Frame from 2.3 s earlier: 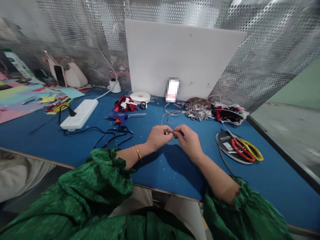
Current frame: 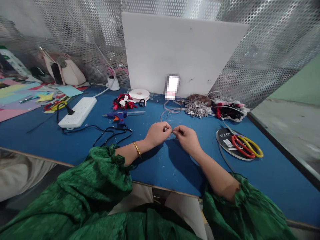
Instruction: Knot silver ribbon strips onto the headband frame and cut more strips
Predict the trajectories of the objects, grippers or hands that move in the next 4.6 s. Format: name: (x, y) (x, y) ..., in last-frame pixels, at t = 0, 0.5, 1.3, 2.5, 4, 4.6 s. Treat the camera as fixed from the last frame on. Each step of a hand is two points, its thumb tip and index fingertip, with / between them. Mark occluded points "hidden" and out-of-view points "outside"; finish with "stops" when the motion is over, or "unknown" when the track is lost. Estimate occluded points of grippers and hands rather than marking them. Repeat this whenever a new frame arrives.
left hand: (170, 130)/(171, 133) (171, 130)/(174, 130) (173, 128)/(175, 127) (170, 119)/(167, 123) (173, 122)/(171, 126) (172, 120)/(171, 124)
right hand: (175, 132)/(174, 134) (174, 130)/(175, 132) (176, 131)/(177, 131) (172, 132)/(175, 135) (171, 132)/(169, 135) (178, 124)/(176, 125)

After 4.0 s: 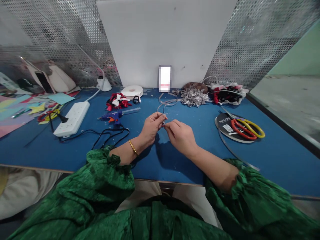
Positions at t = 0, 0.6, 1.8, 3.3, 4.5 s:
right hand: (167, 126)/(166, 129) (173, 117)/(171, 118) (175, 121)/(173, 122) (169, 125)/(169, 130) (167, 129)/(168, 135)

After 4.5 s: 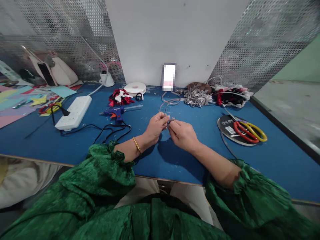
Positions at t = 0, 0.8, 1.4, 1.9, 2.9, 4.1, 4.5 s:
silver ribbon strip with bow: (169, 120) (167, 115) (171, 121) (172, 118) (162, 102) (172, 84) (171, 84)
red and yellow scissors: (245, 129) (245, 129) (245, 129) (245, 129) (239, 117) (207, 71) (211, 70)
left hand: (172, 116)/(166, 121) (169, 110)/(163, 116) (174, 118)/(170, 124) (174, 116)/(171, 123) (162, 103)/(162, 105) (171, 83)/(167, 90) (169, 81)/(165, 88)
right hand: (170, 127)/(171, 133) (172, 120)/(175, 126) (170, 128)/(171, 134) (173, 120)/(176, 128) (236, 120)/(243, 113) (191, 77)/(196, 73) (193, 76)/(199, 72)

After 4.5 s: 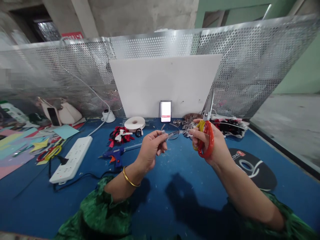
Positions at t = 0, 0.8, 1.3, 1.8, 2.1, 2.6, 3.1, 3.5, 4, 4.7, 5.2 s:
silver ribbon strip with bow: (170, 135) (151, 124) (152, 123) (154, 126) (156, 126) (157, 126) (156, 125) (155, 125) (149, 122) (138, 116) (142, 118)
red and yellow scissors: (206, 132) (187, 162) (183, 164) (184, 163) (185, 161) (184, 160) (182, 161) (185, 158) (187, 155) (182, 167) (184, 164)
left hand: (168, 133)/(165, 138) (151, 121)/(150, 124) (151, 121)/(149, 125) (155, 124)/(152, 126) (158, 127)/(155, 129) (160, 127)/(159, 133) (159, 127)/(159, 130) (156, 124)/(159, 128) (151, 121)/(154, 123) (141, 115)/(143, 118) (143, 117)/(146, 120)
right hand: (190, 130)/(195, 122) (186, 144)/(163, 161) (180, 146)/(160, 168) (182, 141)/(160, 164) (183, 141)/(160, 160) (178, 145)/(161, 159) (174, 147)/(163, 162) (177, 147)/(165, 157) (179, 141)/(166, 152) (173, 158)/(165, 173) (181, 145)/(163, 166)

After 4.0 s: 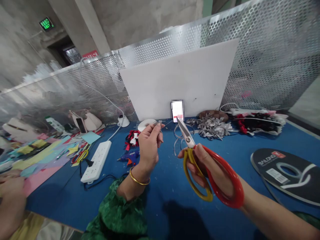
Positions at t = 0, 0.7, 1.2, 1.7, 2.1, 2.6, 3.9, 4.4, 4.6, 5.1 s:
silver ribbon strip with bow: (160, 125) (148, 120) (153, 122) (163, 127) (162, 126) (162, 126) (161, 124) (165, 126) stops
red and yellow scissors: (203, 160) (197, 173) (201, 170) (202, 171) (205, 172) (206, 172) (206, 167) (208, 172) (207, 171) (208, 169)
left hand: (161, 124)/(165, 126) (151, 119)/(153, 121) (153, 120)/(156, 123) (164, 126)/(165, 126) (161, 125)/(162, 125) (160, 124)/(162, 125) (159, 123)/(161, 125) (163, 125)/(164, 126) stops
right hand: (193, 145)/(180, 156) (187, 163)/(180, 178) (195, 148)/(177, 171) (193, 145)/(170, 173) (193, 144)/(171, 174) (194, 142)/(172, 176) (193, 141)/(176, 167) (193, 142)/(175, 174) (193, 142)/(174, 172) (191, 144)/(180, 172)

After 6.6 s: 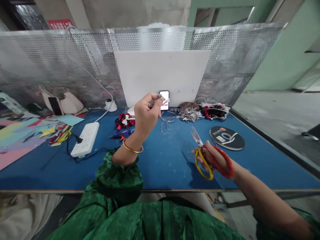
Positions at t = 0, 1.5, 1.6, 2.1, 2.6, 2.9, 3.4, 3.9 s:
silver ribbon strip with bow: (161, 99) (171, 133) (170, 134) (173, 137) (176, 136) (178, 135) (177, 139) (176, 137)
red and yellow scissors: (208, 155) (233, 142) stops
left hand: (164, 98)/(165, 101) (171, 129)/(173, 136) (172, 130)/(173, 136) (177, 135)/(173, 139) (178, 135)/(177, 141) (171, 132)/(177, 135) (179, 139)/(177, 142) (175, 137)/(176, 136)
right hand: (204, 142)/(194, 152) (176, 130)/(176, 134) (173, 134)/(175, 139) (174, 142)/(178, 148) (178, 135)/(176, 136) (181, 132)/(181, 134) (179, 134)/(178, 136) (179, 134)/(178, 135)

